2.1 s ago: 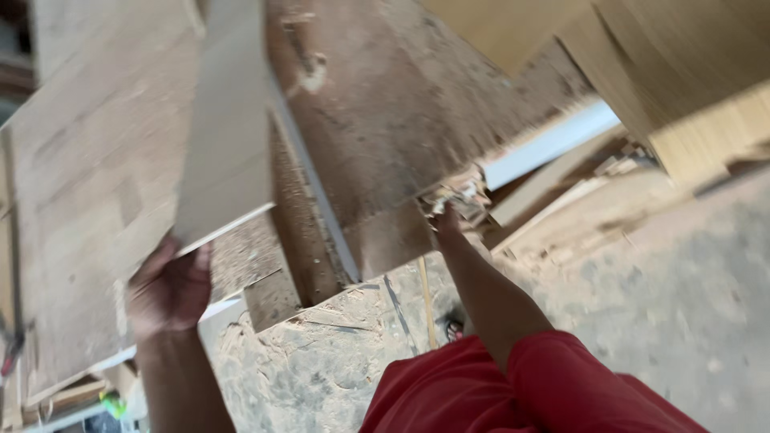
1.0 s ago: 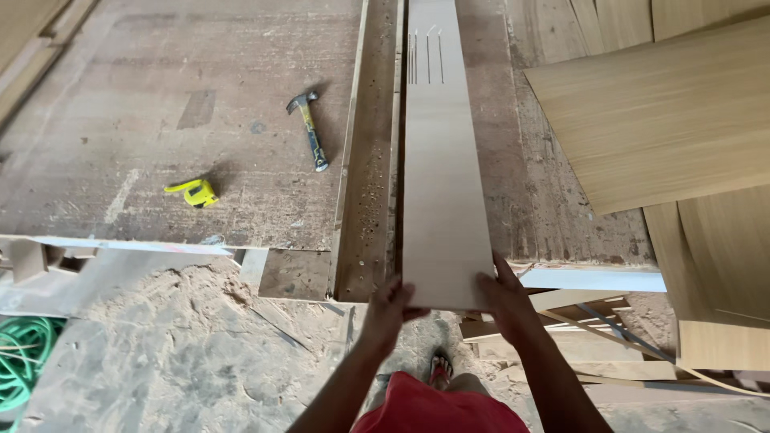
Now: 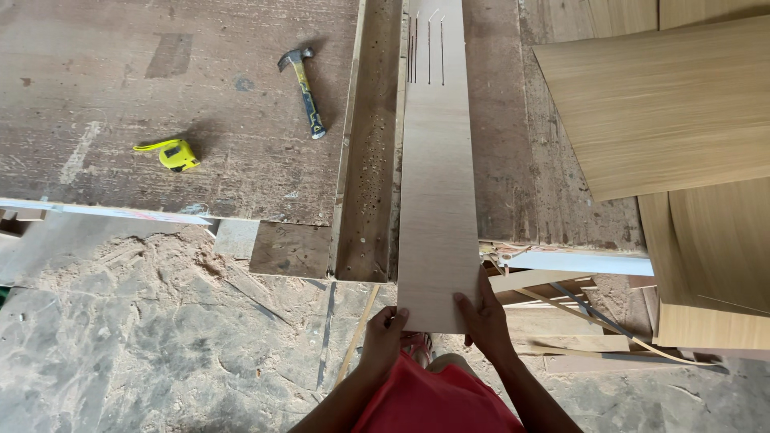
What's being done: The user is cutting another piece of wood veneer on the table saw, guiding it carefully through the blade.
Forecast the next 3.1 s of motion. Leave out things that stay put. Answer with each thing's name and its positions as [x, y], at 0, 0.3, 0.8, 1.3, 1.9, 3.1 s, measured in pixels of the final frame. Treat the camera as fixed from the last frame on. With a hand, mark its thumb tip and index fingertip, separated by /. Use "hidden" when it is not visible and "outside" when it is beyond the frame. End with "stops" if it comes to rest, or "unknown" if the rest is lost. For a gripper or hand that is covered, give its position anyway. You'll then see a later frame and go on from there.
long pale plywood board with saw slots: [437, 144] [435, 143] [436, 140] [433, 143] [430, 137] [434, 124]
left hand: [406, 317]/[413, 321] [406, 312]/[410, 323] [405, 309]/[410, 317] [403, 314]/[409, 323] [417, 312]/[431, 326] [415, 279]/[423, 298]
right hand: [459, 302]/[479, 268] [457, 298]/[477, 267] [455, 296]/[472, 267] [451, 303]/[472, 277] [447, 292]/[471, 262] [444, 302]/[471, 266]

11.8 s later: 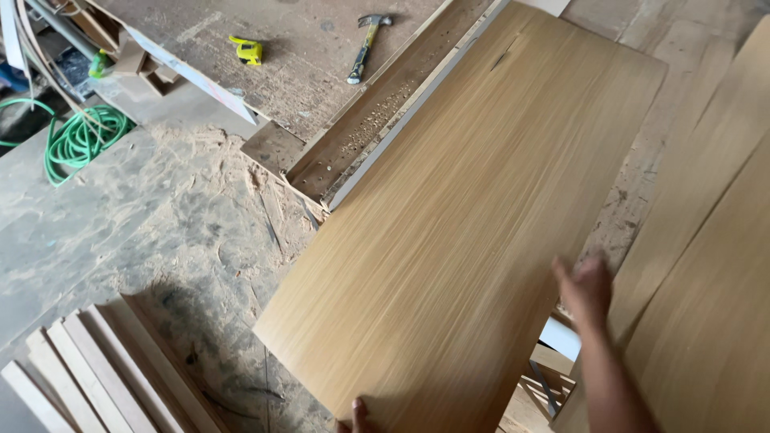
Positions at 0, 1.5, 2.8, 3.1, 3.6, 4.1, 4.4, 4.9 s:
wide wood veneer sheet: [475, 229] [501, 157] [513, 101] [525, 88] [523, 91] [532, 78] [539, 60] [555, 34]
left hand: [356, 405]/[353, 405] [321, 306]/[364, 242] [362, 238]/[399, 184] [367, 211]/[409, 173] [370, 210]/[413, 164] [384, 187]/[413, 160] [399, 159]/[419, 138] [427, 124]/[445, 107]
right hand: [557, 263]/[601, 252] [510, 350]/[554, 347] [445, 254]/[436, 264] [456, 235]/[456, 248] [462, 224]/[454, 239] [472, 216]/[466, 231] [487, 195]/[488, 219] [514, 153]/[513, 172]

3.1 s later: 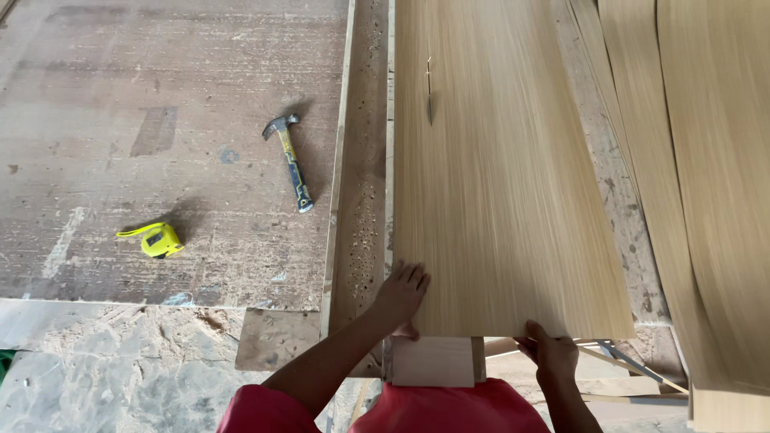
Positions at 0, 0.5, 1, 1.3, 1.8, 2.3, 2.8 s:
wide wood veneer sheet: [499, 150] [494, 149] [495, 134] [490, 113] [488, 80] [486, 55] [485, 38]
left hand: [419, 349]/[431, 281] [418, 342]/[430, 272] [420, 315]/[426, 266] [419, 280]/[418, 242] [416, 221]/[418, 192] [415, 175]/[415, 154] [415, 144]/[415, 124]
right hand: [529, 329]/[533, 338] [526, 313]/[524, 330] [520, 293]/[521, 308] [515, 261]/[525, 278] [511, 206]/[518, 222] [507, 159]/[514, 174] [505, 131]/[517, 148]

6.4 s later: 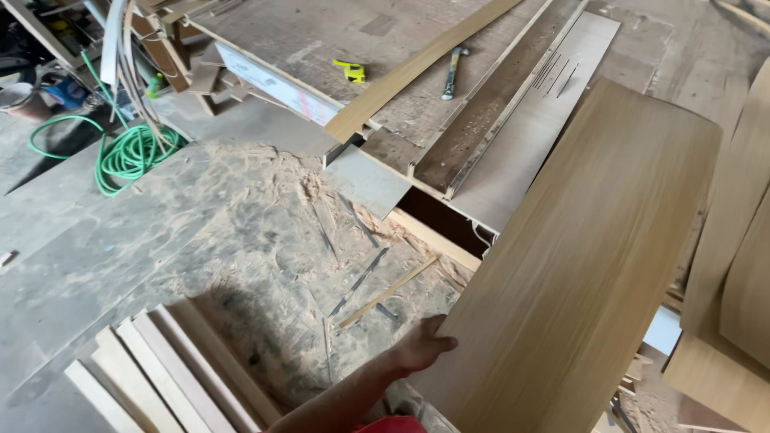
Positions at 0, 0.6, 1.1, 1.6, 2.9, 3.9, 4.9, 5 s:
wide wood veneer sheet: [584, 259] [543, 307] [508, 323] [489, 308] [492, 295] [536, 214] [569, 132] [573, 126]
left hand: [455, 349]/[458, 343] [392, 429]/[383, 432] outside outside [317, 398]/[298, 411] [395, 290]/[387, 302] [445, 258]/[460, 219] [452, 256]/[473, 213]

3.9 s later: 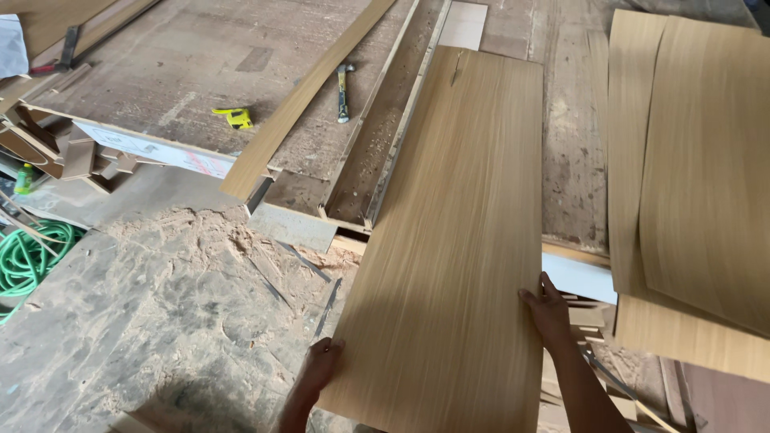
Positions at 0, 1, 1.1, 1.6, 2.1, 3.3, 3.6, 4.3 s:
wide wood veneer sheet: [457, 223] [468, 128] [470, 121] [478, 98] [481, 96] [478, 78] [481, 69] [488, 47]
left hand: [340, 347]/[334, 364] [384, 292]/[387, 247] [391, 288]/[399, 237] [394, 253]/[413, 199] [400, 236]/[415, 196] [397, 223]/[416, 187] [402, 209]/[420, 172] [415, 153]/[425, 137]
right hand: [523, 296]/[545, 280] [519, 187]/[540, 182] [519, 177]/[539, 172] [522, 143]/[541, 140] [516, 184]/[530, 184] [467, 213]/[471, 224] [469, 194]/[471, 204] [476, 165]/[477, 175]

